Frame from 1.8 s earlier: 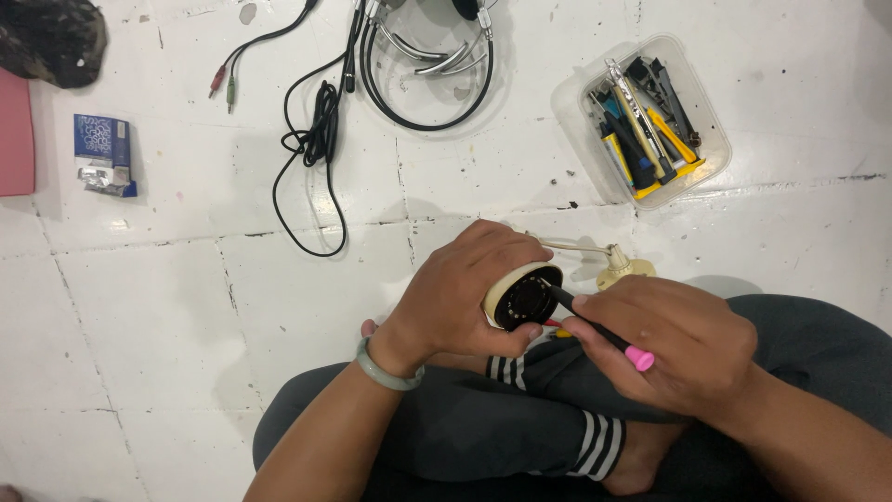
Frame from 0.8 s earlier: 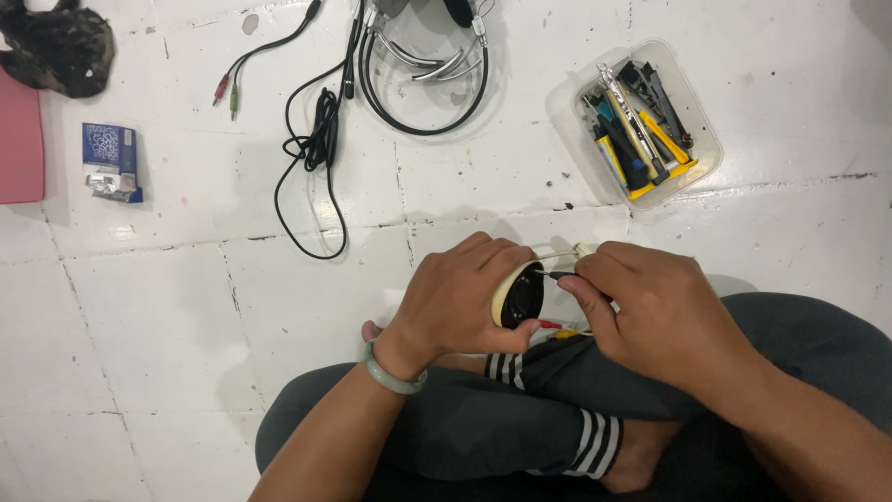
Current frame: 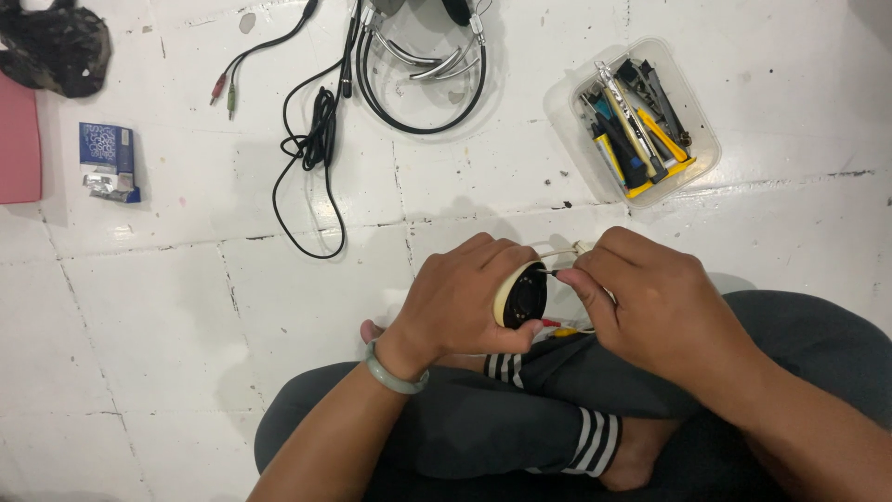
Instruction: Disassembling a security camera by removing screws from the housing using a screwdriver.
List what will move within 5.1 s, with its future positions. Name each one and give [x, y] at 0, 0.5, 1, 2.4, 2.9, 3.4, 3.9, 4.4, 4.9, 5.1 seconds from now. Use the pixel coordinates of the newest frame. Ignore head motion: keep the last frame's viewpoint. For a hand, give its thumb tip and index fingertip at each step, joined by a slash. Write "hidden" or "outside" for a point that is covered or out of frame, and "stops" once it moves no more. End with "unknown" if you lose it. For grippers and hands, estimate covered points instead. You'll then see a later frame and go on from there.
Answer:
cream security camera with black face: [521, 294] [518, 284] [504, 290] [504, 280] [510, 281] [512, 277] [510, 268] stops
black screwdriver with pink cap: [570, 278] [579, 271] [614, 306] [571, 328] [558, 324] [559, 312] [559, 298] [556, 293] [546, 293] [564, 294]
left hand: [535, 328]/[531, 254] [546, 325]/[530, 248] [530, 327]/[525, 249] [539, 342]/[520, 238] [545, 330]/[526, 245] [548, 319]/[532, 241] [542, 317]/[524, 229] [543, 320]/[523, 218] stops
right hand: [575, 277]/[580, 276] [584, 280]/[567, 263] [630, 321]/[638, 306] [592, 353]/[589, 335] [573, 349]/[567, 336] [562, 327]/[582, 329] [563, 306]/[580, 318] [561, 296]/[567, 299] [559, 297]/[551, 298] [544, 298]/[560, 276]

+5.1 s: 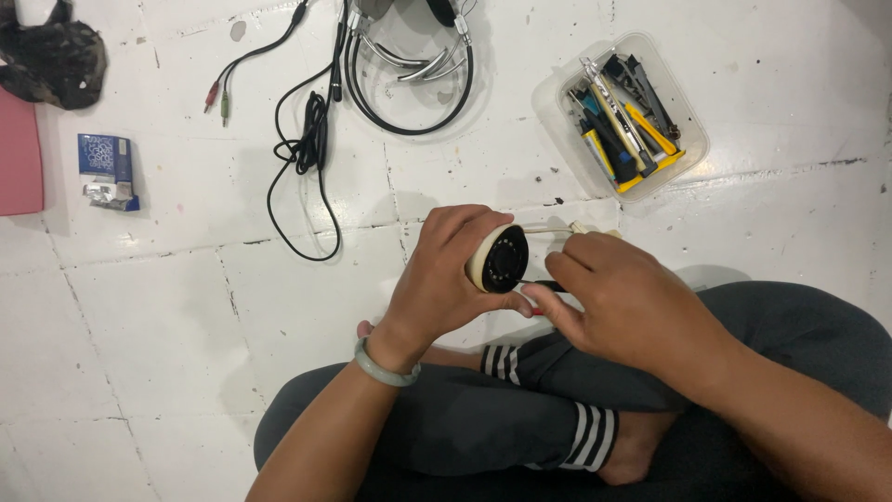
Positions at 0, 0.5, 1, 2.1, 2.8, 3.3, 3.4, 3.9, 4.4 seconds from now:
black screwdriver with pink cap: [553, 286] [550, 287] [540, 283] [554, 285] [562, 283] [553, 284] [560, 285] [571, 288] [619, 257]
right hand: [534, 290]/[549, 268] [557, 277]/[551, 272] [550, 289]/[563, 287] [535, 313]/[549, 284] [531, 304]/[555, 275] [572, 298]/[565, 286] [546, 316]/[550, 279] [568, 305]/[575, 282] [618, 278]/[630, 255]

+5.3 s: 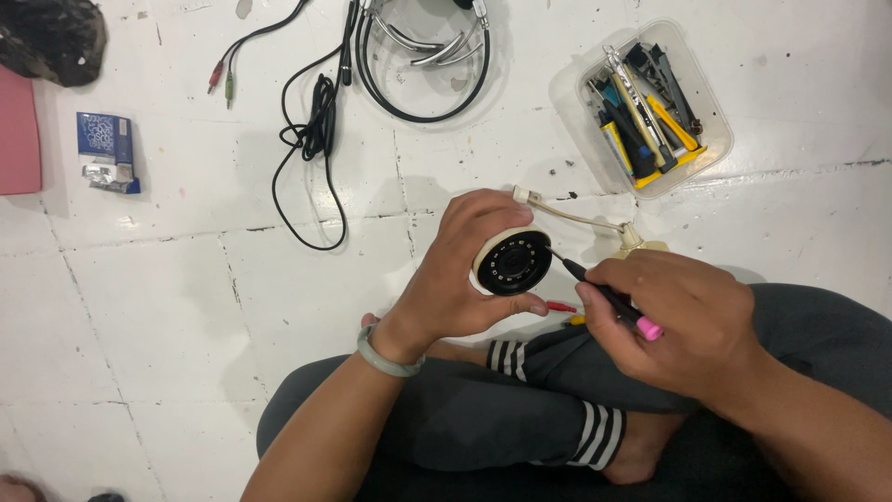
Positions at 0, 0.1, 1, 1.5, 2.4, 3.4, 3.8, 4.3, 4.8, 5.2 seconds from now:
cream security camera with black face: [511, 261] [512, 261] [516, 255] [513, 251] [520, 250] [531, 222] [524, 231] [515, 212] [524, 207] [525, 196]
black screwdriver with pink cap: [605, 293] [603, 290] [604, 257] [600, 246] [601, 248] [617, 220] [610, 214] [596, 195] [616, 203] [600, 183]
left hand: [548, 319]/[531, 220] [548, 317]/[532, 223] [539, 279]/[534, 211] [536, 276]/[528, 207] [546, 282]/[535, 208] [562, 262]/[547, 177] [558, 272]/[538, 191] [558, 246]/[527, 162] [569, 242]/[537, 155] [567, 233]/[537, 148]
right hand: [591, 290]/[598, 277] [593, 286]/[597, 278] [578, 235]/[591, 266] [574, 232]/[587, 254] [580, 231]/[600, 249] [595, 215]/[630, 233] [569, 215]/[614, 210] [582, 196]/[625, 222] [595, 220]/[616, 219] [599, 179]/[642, 212]

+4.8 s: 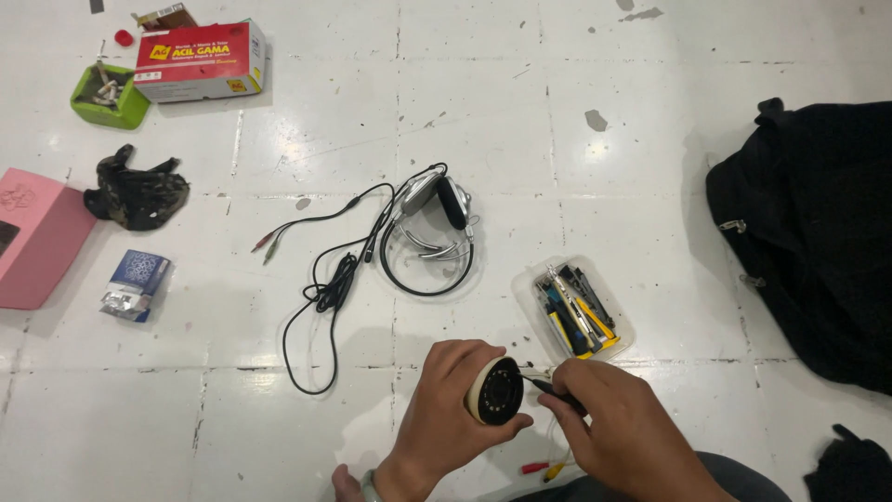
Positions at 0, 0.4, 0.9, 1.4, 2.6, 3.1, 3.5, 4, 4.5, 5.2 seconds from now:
cream security camera with black face: [495, 390] [496, 382] [498, 370] [495, 378] [495, 380] [493, 375] [495, 375] [498, 380] [495, 371] [535, 393]
black screwdriver with pink cap: [560, 395] [547, 380] [554, 378] [579, 386] [581, 400] [571, 401] [568, 398] [551, 379] [553, 371] [618, 397]
left hand: [529, 423]/[505, 351] [527, 416]/[505, 347] [523, 397]/[510, 338] [528, 413]/[505, 335] [534, 410]/[501, 336] [530, 399]/[496, 332] [529, 396]/[502, 334] [526, 397]/[508, 344] [520, 388]/[504, 336] [572, 425]/[547, 355]
right hand: [547, 408]/[561, 406] [546, 376]/[579, 406] [539, 387]/[562, 373] [555, 392]/[558, 373] [560, 389]/[582, 382] [550, 393]/[561, 388] [550, 394]/[562, 384] [554, 380]/[573, 399] [547, 375]/[559, 380] [600, 378]/[630, 415]

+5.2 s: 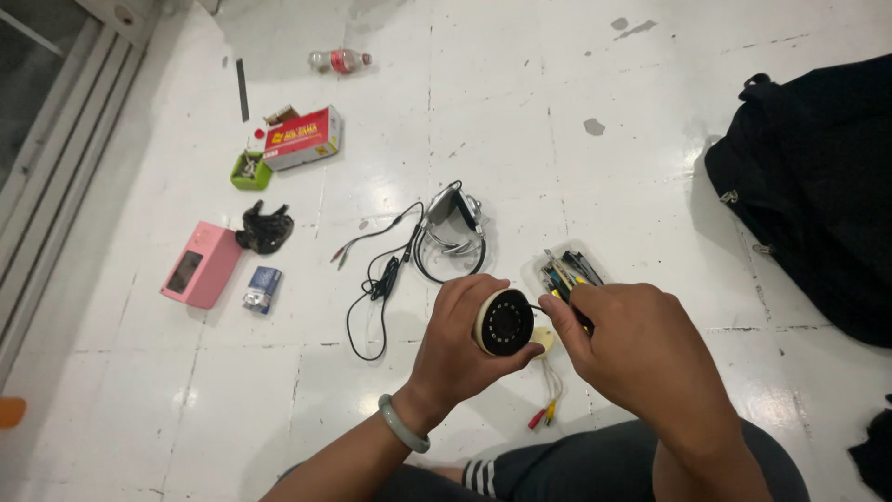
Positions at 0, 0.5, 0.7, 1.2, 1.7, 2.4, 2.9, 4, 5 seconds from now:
cream security camera with black face: [503, 322] [511, 329] [504, 323] [500, 323] [492, 321] [492, 324] [480, 315] stops
black screwdriver with pink cap: [574, 318] [546, 316] [542, 314] [545, 316] [525, 309] [520, 308] [517, 305] [526, 335] [503, 355]
left hand: [540, 350]/[510, 288] [548, 353]/[518, 296] [537, 349]/[512, 290] [529, 344]/[508, 290] [521, 343]/[497, 291] [521, 349]/[500, 293] [510, 333]/[483, 286] [512, 340]/[482, 276] [517, 333]/[479, 275]
right hand: [554, 300]/[590, 335] [554, 314]/[586, 341] [554, 315]/[583, 338] [542, 320]/[566, 331] [533, 307]/[565, 328] [523, 301]/[540, 263] [520, 298]/[517, 273] [522, 342]/[520, 328] [504, 356]/[507, 353]

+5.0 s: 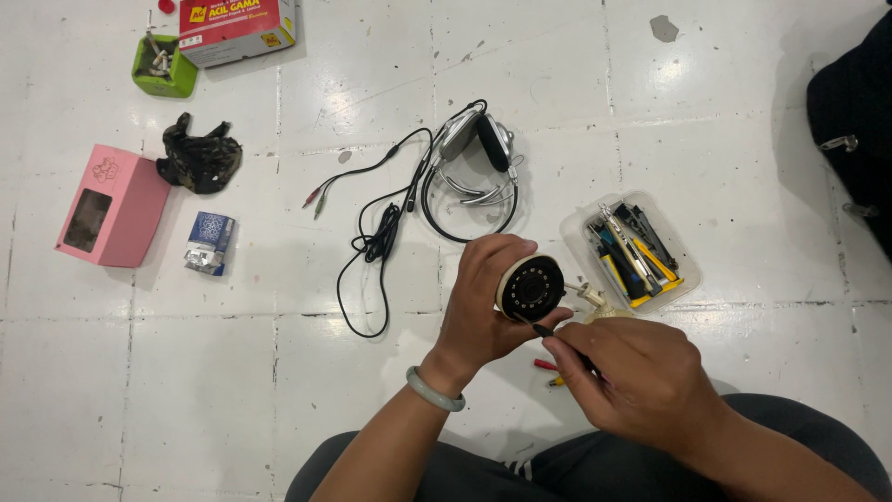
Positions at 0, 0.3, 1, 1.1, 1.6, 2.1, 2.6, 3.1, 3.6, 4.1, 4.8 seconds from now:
black screwdriver with pink cap: [560, 344] [538, 331] [564, 328] [560, 330] hidden hidden hidden hidden hidden hidden hidden
left hand: [572, 316]/[534, 247] [570, 317]/[539, 252] [556, 304]/[530, 248] [556, 305]/[533, 249] [560, 332]/[529, 257] [566, 325]/[533, 257] [561, 326]/[534, 258] [564, 334]/[544, 263] [564, 324]/[542, 254] [560, 319]/[541, 253] [551, 306]/[540, 254]
right hand: [560, 345]/[566, 344] [550, 348]/[553, 339] [548, 315]/[560, 327] [543, 319]/[557, 326] [541, 317]/[543, 316] [539, 307]/[548, 283] [561, 320]/[529, 280] [554, 331]/[533, 295] [559, 329]/[535, 276] [562, 326]/[547, 276] [564, 355]/[514, 317]

